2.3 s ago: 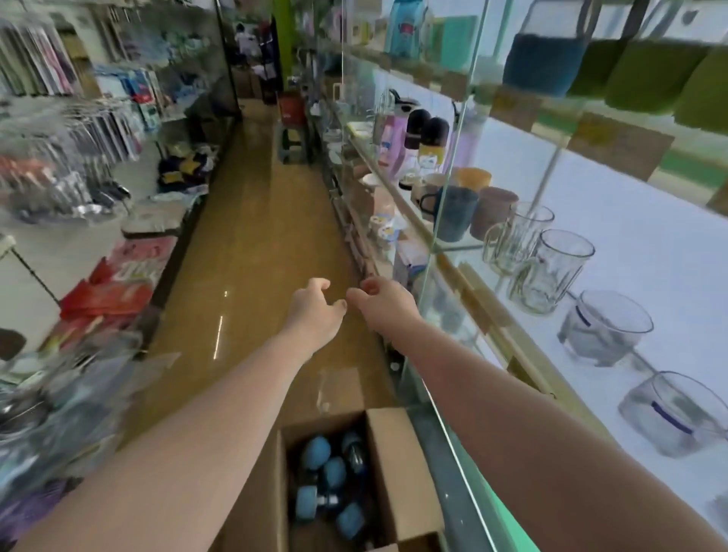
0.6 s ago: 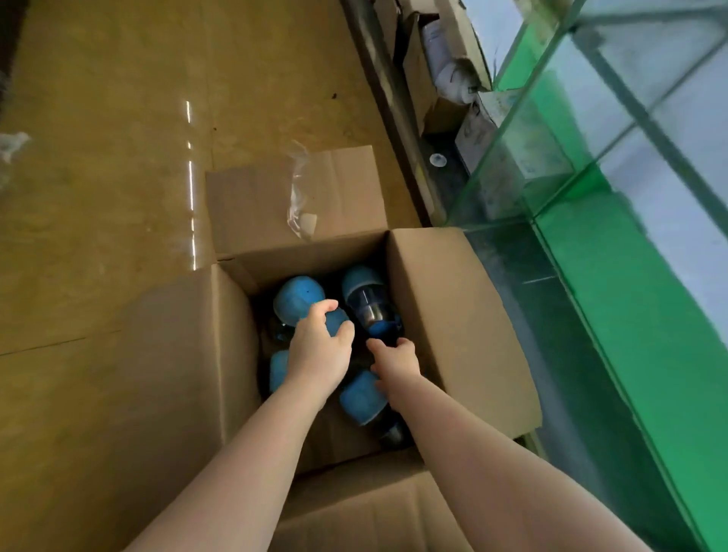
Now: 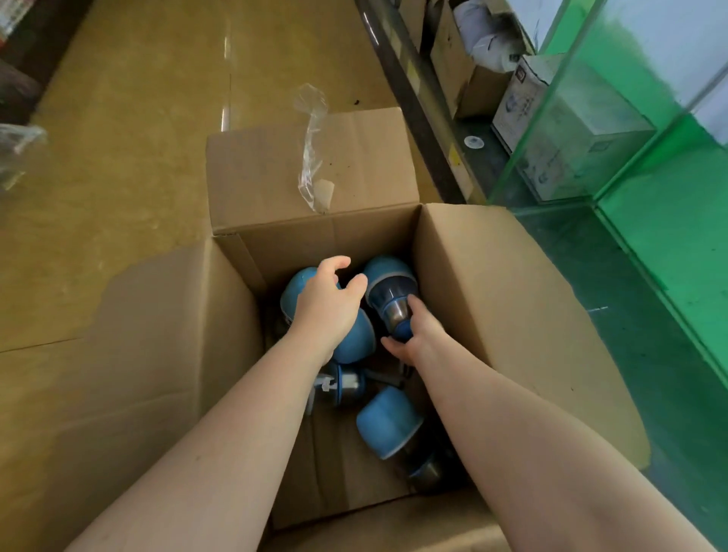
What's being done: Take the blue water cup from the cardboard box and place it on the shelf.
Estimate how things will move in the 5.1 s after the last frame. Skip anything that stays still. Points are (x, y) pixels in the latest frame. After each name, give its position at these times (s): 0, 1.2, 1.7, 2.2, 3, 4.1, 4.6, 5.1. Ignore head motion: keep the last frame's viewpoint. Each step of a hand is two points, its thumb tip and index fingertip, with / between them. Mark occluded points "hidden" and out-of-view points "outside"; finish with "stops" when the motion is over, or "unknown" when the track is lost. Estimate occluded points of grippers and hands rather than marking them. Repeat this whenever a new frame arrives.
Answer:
blue water cup with steel lid: (392, 296) (340, 247) (317, 166) outside hidden hidden hidden hidden
left hand: (359, 270)/(348, 252) (367, 308)/(313, 226) (359, 201)/(291, 133) outside unknown
right hand: (403, 290)/(407, 317) (324, 223)/(348, 201) (248, 101)/(299, 85) outside unknown

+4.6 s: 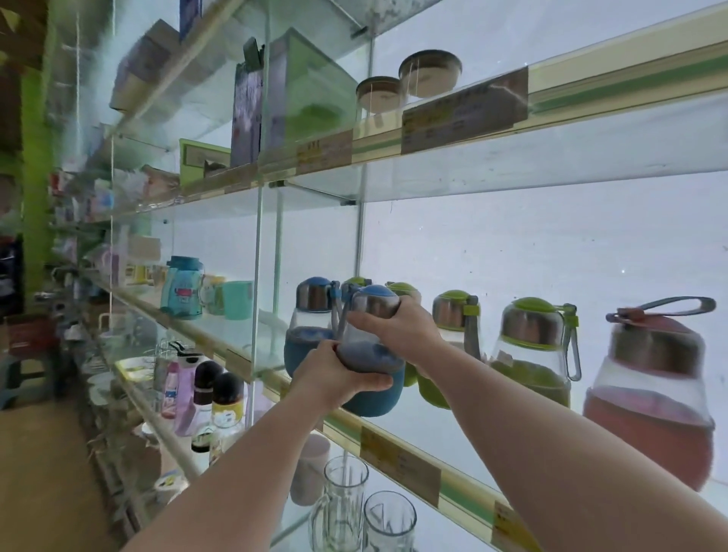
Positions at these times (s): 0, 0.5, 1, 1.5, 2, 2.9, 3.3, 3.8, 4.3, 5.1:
left hand: (403, 381)/(365, 355) (383, 377)/(347, 344) (377, 375)/(340, 335) (265, 412)/(216, 378) outside outside outside outside outside outside
right hand: (343, 311)/(377, 309) (342, 314)/(376, 313) (347, 302)/(374, 312) (216, 318)/(252, 295) outside outside outside outside outside outside

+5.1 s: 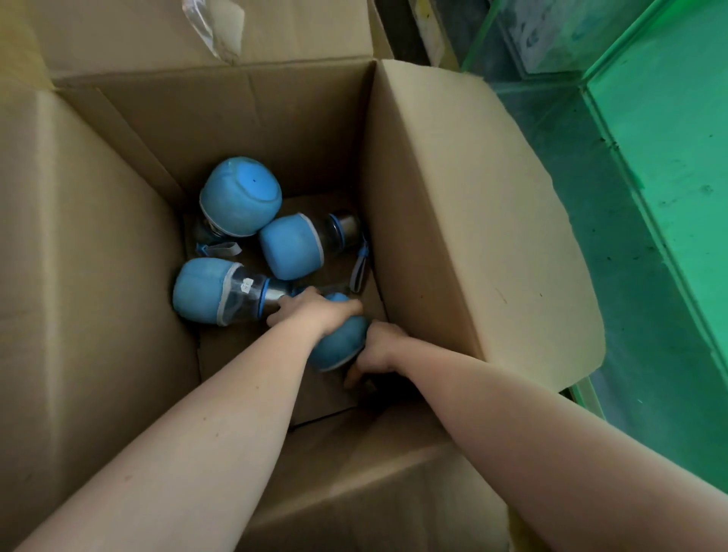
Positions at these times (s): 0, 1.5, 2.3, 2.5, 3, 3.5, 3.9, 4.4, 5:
blue water cup with steel lid: (347, 341) outside hidden hidden hidden hidden hidden hidden hidden
left hand: (367, 301)/(320, 296) outside unknown

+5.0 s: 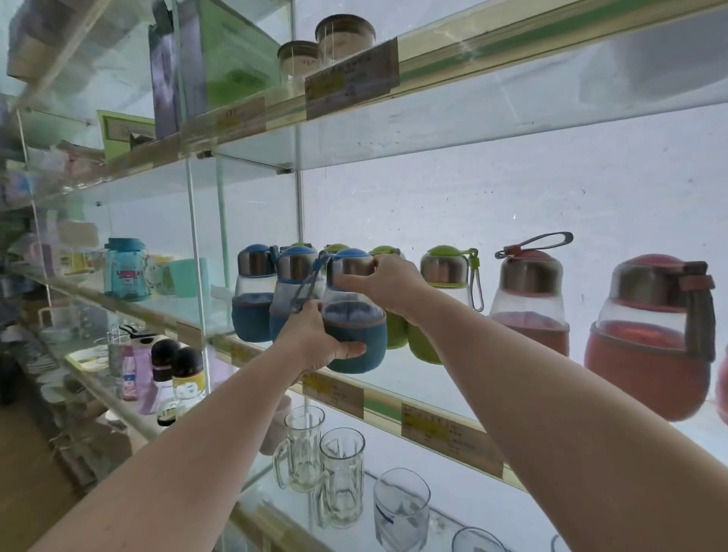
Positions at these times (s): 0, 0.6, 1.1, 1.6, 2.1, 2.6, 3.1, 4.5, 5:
left hand: (364, 350)/(337, 304) (305, 310)/(288, 298) outside outside outside outside outside outside outside
right hand: (332, 270)/(358, 281) (272, 235)/(296, 199) outside outside outside outside outside outside outside

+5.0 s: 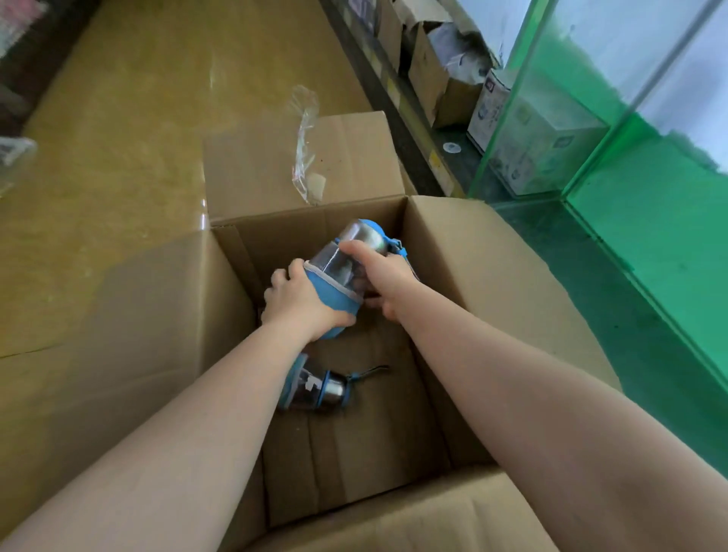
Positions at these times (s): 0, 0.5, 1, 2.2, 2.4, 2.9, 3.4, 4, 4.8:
blue water cup with steel lid: (345, 274) (312, 74) hidden hidden hidden hidden hidden hidden hidden
left hand: (357, 314)/(300, 263) (366, 147)/(283, 73) unknown
right hand: (338, 246)/(348, 257) (257, 16)/(296, 5) unknown

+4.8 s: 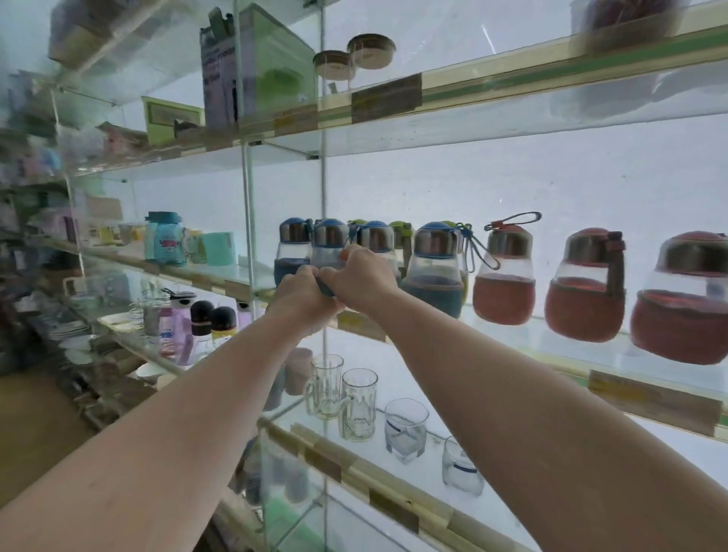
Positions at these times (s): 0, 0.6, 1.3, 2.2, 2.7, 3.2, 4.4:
left hand: (345, 296)/(325, 279) (152, 454)/(132, 436) outside outside outside outside outside
right hand: (318, 264)/(336, 259) (156, 431)/(170, 413) outside outside outside outside outside

